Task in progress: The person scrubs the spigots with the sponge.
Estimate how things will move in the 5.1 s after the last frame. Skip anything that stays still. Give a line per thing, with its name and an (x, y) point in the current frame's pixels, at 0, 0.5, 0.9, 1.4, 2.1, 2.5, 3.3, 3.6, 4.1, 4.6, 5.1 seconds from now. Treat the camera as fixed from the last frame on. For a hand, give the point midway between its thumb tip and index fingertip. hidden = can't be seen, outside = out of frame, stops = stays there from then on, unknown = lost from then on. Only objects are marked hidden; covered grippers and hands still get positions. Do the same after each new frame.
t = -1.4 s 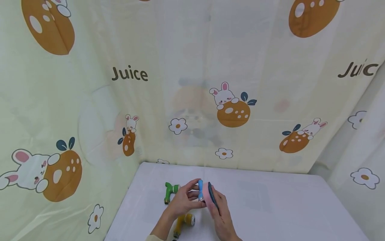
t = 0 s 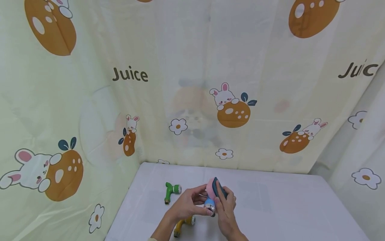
blue spigot: (209, 202) (208, 199) (200, 190) (201, 190) (205, 195) (205, 194) (206, 195) (204, 193) stops
left hand: (217, 193) (215, 192) (208, 187) (209, 186) (212, 189) (213, 188) (213, 190) (210, 187) (206, 185) (207, 186) (207, 188)
right hand: (222, 186) (226, 184) (218, 191) (217, 189) (219, 186) (220, 186) (221, 187) (222, 189) (225, 189) (217, 192) (217, 191)

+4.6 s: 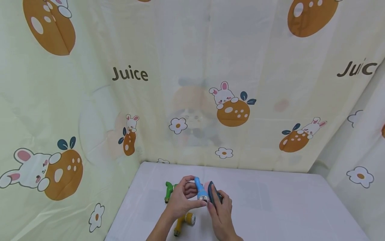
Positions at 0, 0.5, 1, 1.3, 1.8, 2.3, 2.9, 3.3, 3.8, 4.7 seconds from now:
pink and dark green sponge: (212, 193) (214, 194) (212, 196) (208, 197) (210, 200) (210, 200) (207, 202) (208, 198) stops
blue spigot: (201, 191) (201, 191) (195, 186) (193, 183) (199, 187) (195, 186) (199, 186) (201, 185) (196, 196) (193, 197)
left hand: (207, 185) (207, 187) (201, 182) (201, 181) (205, 182) (202, 181) (200, 179) (208, 182) (206, 183) (204, 186)
right hand: (217, 191) (216, 190) (218, 192) (215, 194) (208, 197) (210, 196) (212, 200) (211, 196) stops

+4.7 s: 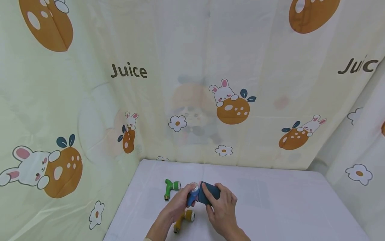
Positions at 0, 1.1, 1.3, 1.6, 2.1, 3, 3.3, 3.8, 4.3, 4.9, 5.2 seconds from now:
pink and dark green sponge: (209, 193) (212, 191) (215, 189) (215, 188) (210, 190) (207, 193) (206, 194) (213, 200) (215, 193) (208, 199) (208, 197)
blue spigot: (193, 195) (195, 196) (195, 195) (200, 195) (196, 188) (195, 183) (194, 183) (191, 180) (191, 181) (197, 188) (193, 193)
left hand: (204, 184) (203, 186) (203, 187) (208, 189) (201, 177) (200, 178) (199, 177) (194, 172) (194, 175) (202, 185) (205, 186)
right hand: (210, 192) (215, 189) (217, 187) (218, 183) (216, 187) (212, 191) (210, 193) (215, 197) (220, 190) (211, 197) (211, 196)

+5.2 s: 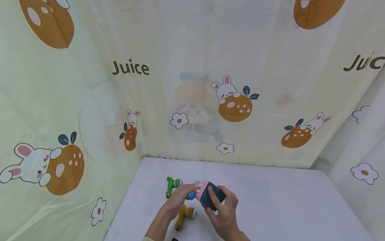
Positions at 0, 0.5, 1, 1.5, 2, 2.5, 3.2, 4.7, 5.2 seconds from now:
pink and dark green sponge: (210, 195) (212, 195) (217, 191) (215, 189) (207, 196) (210, 195) (212, 195) (215, 190) (215, 188)
blue spigot: (195, 191) (197, 192) (198, 195) (200, 193) (197, 187) (199, 189) (199, 190) (206, 185) (206, 184)
left hand: (206, 184) (208, 186) (209, 188) (207, 186) (203, 182) (205, 184) (205, 184) (205, 177) (205, 175)
right hand: (213, 194) (214, 193) (218, 190) (220, 186) (213, 194) (212, 191) (215, 187) (219, 181) (219, 180)

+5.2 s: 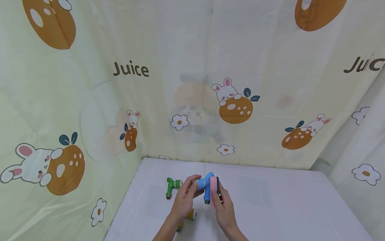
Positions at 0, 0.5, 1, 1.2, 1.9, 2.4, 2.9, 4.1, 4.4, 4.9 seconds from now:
blue spigot: (206, 185) (205, 186) (205, 185) (203, 184) (201, 189) (204, 189) (201, 184) (199, 189) (194, 195) (201, 199)
left hand: (205, 177) (203, 176) (202, 174) (206, 177) (207, 179) (211, 183) (204, 179) (209, 184) (209, 187) (214, 196)

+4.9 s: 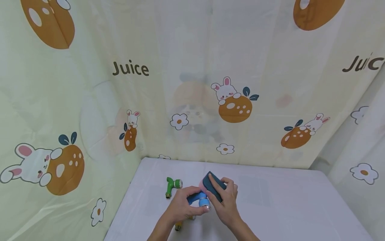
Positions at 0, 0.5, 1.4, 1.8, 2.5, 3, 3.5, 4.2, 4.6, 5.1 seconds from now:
blue spigot: (200, 199) (204, 197) (198, 193) (203, 195) (202, 202) (206, 210) (207, 213) (204, 212) (201, 212) (196, 216)
left hand: (213, 195) (214, 194) (206, 183) (212, 188) (214, 196) (217, 206) (217, 210) (214, 209) (211, 208) (196, 188)
right hand: (213, 181) (222, 175) (215, 184) (221, 178) (225, 179) stops

